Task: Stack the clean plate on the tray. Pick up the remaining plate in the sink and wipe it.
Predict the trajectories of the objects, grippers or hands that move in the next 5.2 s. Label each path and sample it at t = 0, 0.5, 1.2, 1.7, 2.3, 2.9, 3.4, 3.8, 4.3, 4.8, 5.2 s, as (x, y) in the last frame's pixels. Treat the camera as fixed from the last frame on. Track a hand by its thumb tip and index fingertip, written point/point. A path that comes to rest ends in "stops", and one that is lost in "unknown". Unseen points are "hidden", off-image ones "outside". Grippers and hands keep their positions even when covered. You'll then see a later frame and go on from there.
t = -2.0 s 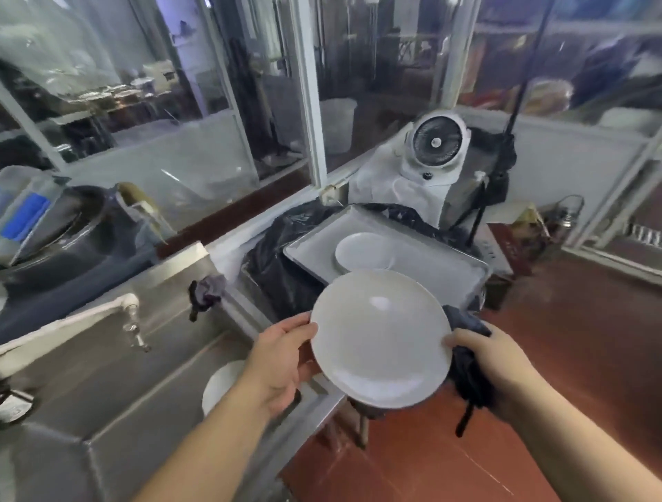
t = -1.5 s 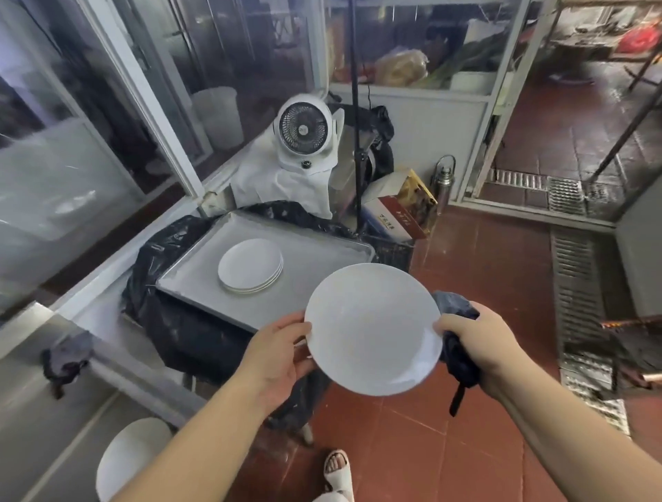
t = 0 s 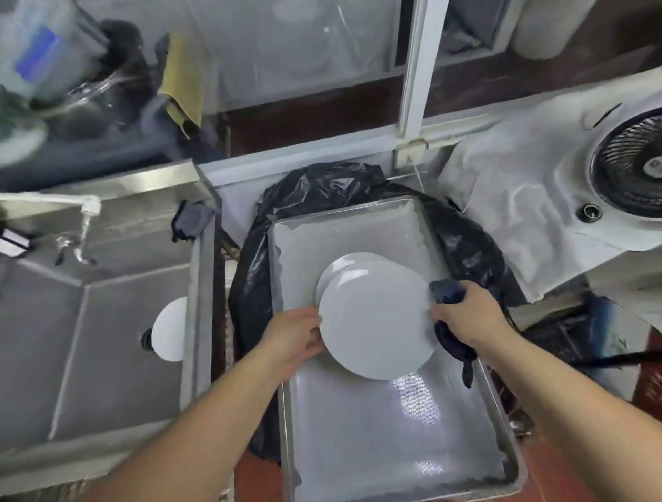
white round plate: (379, 319) (367, 300) (362, 298) (363, 298) (363, 286) stops
dark gray and purple cloth: (451, 321) (423, 293) (415, 293) (423, 292) (376, 292) (146, 424) outside outside outside outside (74, 351)
left hand: (324, 324)/(334, 316) (321, 304)/(325, 295) (315, 296)/(322, 288) (312, 296)/(319, 290) (294, 333)/(289, 318) (81, 499)/(78, 463) outside outside outside outside (4, 368)/(21, 356)
right hand: (433, 312)/(441, 295) (415, 282)/(422, 273) (414, 284)/(418, 274) (415, 286)/(424, 275) (392, 304)/(383, 286) (159, 444)/(146, 403) outside outside outside outside/(2, 348) (66, 360)/(91, 336)

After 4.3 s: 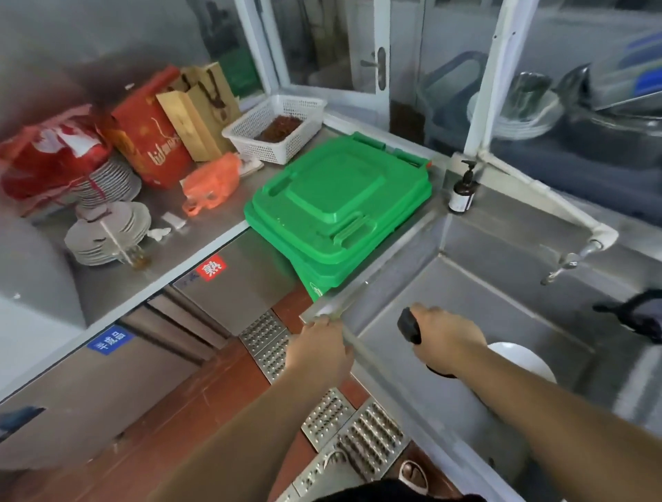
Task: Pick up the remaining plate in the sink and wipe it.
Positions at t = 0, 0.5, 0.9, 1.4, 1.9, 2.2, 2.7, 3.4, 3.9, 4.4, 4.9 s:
white round plate: (522, 364) (522, 364) (522, 364) (522, 364) (521, 375) (517, 378) (518, 377) (514, 376) (503, 361) (482, 321) (517, 263)
dark gray and purple cloth: (410, 326) (490, 317) (532, 372) (549, 413) (531, 415) (529, 421) (530, 425) (527, 431) (529, 427) (520, 381) (585, 281)
left hand: (350, 341)/(343, 322) (415, 302)/(413, 296) (452, 316)/(454, 311) (478, 351)/(476, 347) (480, 355)/(476, 357) (481, 360)/(478, 364) (480, 359)/(480, 361) (478, 361)/(483, 363) (480, 356)/(485, 349) (460, 315)/(464, 301) (483, 267)/(494, 245)
right hand: (419, 338)/(417, 320) (492, 331)/(499, 321) (526, 375)/(555, 373) (540, 407)/(560, 416) (525, 410)/(539, 416) (524, 414)/(536, 421) (523, 419)/(534, 426) (519, 424)/(530, 432) (520, 417)/(536, 428) (536, 368)/(541, 374) (609, 262)/(610, 251)

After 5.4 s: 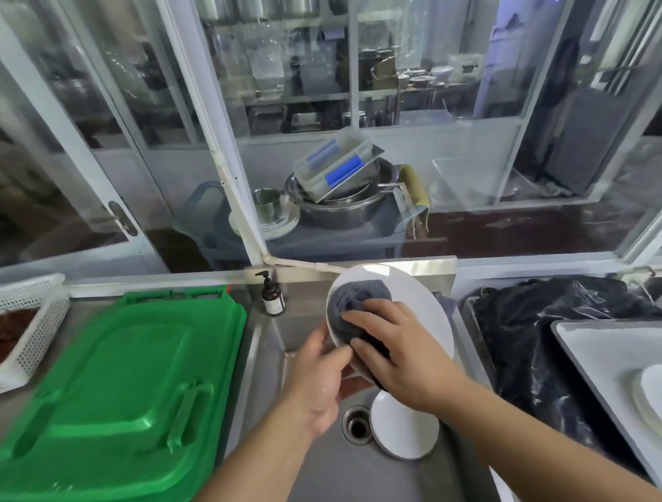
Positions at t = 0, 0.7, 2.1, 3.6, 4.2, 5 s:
white round plate: (391, 323) (364, 302) (361, 298) (373, 315) (374, 307) (372, 325)
dark gray and purple cloth: (357, 308) (399, 249) (361, 306) (433, 318) (435, 309) (431, 301)
left hand: (356, 351)/(362, 316) (338, 327)/(337, 295) (335, 324)/(341, 286) (344, 329)/(340, 306) (342, 285)/(337, 299) (327, 298)/(338, 302)
right hand: (356, 339)/(345, 316) (394, 270)/(390, 254) (352, 315)/(349, 297) (418, 310)/(424, 293) (418, 294)/(432, 279) (414, 295)/(422, 269)

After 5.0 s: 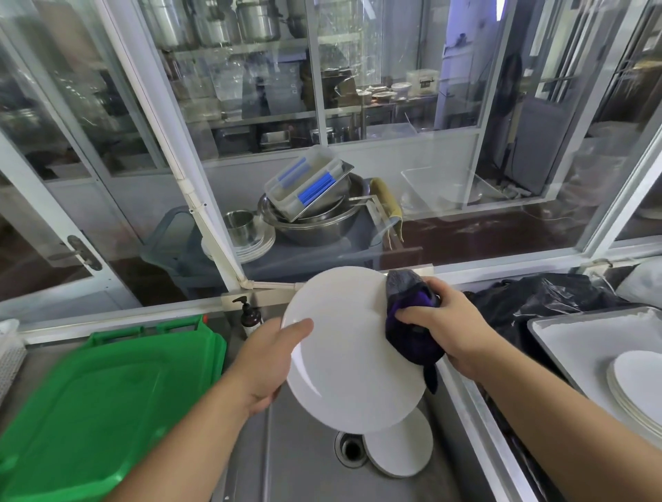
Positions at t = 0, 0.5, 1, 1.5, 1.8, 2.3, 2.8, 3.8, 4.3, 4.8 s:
white round plate: (356, 349) (357, 328) (375, 340) (365, 325) (365, 325) (369, 332) (375, 339) (377, 324) (377, 341) (388, 325)
dark gray and purple cloth: (413, 319) (407, 352) (432, 321) (419, 341) (415, 351) (430, 319) (389, 351) (406, 326) (432, 362) (456, 362)
left hand: (308, 326)/(320, 329) (329, 341)/(336, 338) (325, 325)/(333, 327) (338, 318)/(342, 333) (349, 346)/(352, 333) (327, 344)/(338, 332) (348, 361)/(358, 346) (361, 360)/(358, 297) (360, 391)/(386, 339) (325, 335)/(344, 338)
right hand: (395, 314)/(400, 288) (394, 340)/(404, 331) (416, 317)/(417, 294) (408, 327)/(416, 316) (405, 339)/(415, 330) (416, 309)/(432, 285) (382, 376)/(382, 345) (409, 293)/(386, 304) (412, 320)/(392, 322) (444, 314)/(416, 306)

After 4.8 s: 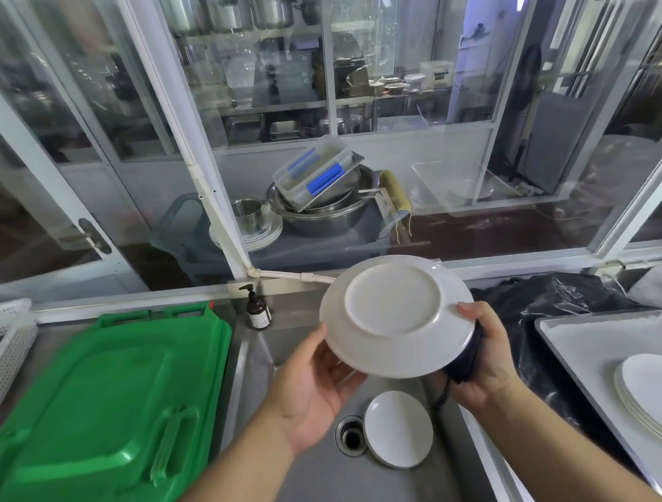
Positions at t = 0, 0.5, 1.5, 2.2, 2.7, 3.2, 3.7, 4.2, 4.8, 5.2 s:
white round plate: (396, 316) (372, 328) (384, 381) (379, 349) (380, 363) (364, 323) (376, 347) (362, 318) (372, 342) (356, 314)
dark gray and purple cloth: (464, 355) (456, 353) (354, 304) (440, 328) (430, 313) (428, 353) (447, 327) (424, 345) (439, 328) (424, 333)
left hand: (332, 323)/(350, 327) (338, 336)/(344, 320) (365, 373)/(375, 357) (365, 371)/(364, 351) (340, 333)/(350, 328) (343, 331)/(357, 321) (332, 318)/(340, 316) (331, 314)/(344, 308) (327, 314)/(341, 312) (326, 308)/(334, 298)
right hand: (453, 306)/(425, 297) (457, 304)/(424, 313) (349, 312)/(349, 291) (419, 284)/(419, 292) (404, 276)/(406, 281) (422, 312)/(416, 320) (423, 288)/(423, 295) (424, 301)/(419, 308) (419, 289)/(418, 300) (420, 287)/(418, 295)

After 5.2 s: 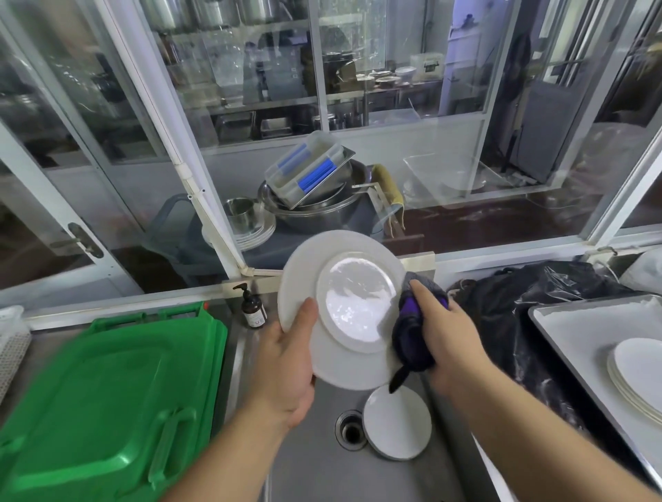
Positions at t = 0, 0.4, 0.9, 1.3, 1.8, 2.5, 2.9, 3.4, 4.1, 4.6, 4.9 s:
white round plate: (346, 309) (352, 315) (358, 309) (366, 314) (372, 322) (384, 361) (367, 342) (408, 373) (374, 326) (397, 316) (413, 325)
dark gray and purple cloth: (416, 326) (417, 340) (434, 316) (430, 351) (447, 322) (389, 334) (419, 336) (395, 322) (435, 350) (439, 340) (467, 362)
left hand: (315, 304)/(324, 294) (347, 330)/(336, 310) (319, 327)/(327, 298) (371, 363)/(356, 318) (337, 328)/(344, 307) (363, 359)/(377, 349) (348, 347)/(358, 337) (383, 371)/(397, 356) (369, 343)/(373, 328) (386, 360)/(360, 385) (388, 380)/(419, 335)
right hand: (410, 280)/(409, 288) (410, 295)/(407, 305) (419, 272)/(417, 284) (422, 304)/(413, 314) (437, 276)/(442, 287) (383, 338)/(379, 317) (408, 335)/(412, 321) (384, 321)/(380, 308) (430, 320)/(436, 325) (444, 309)/(431, 303) (480, 272)/(419, 314)

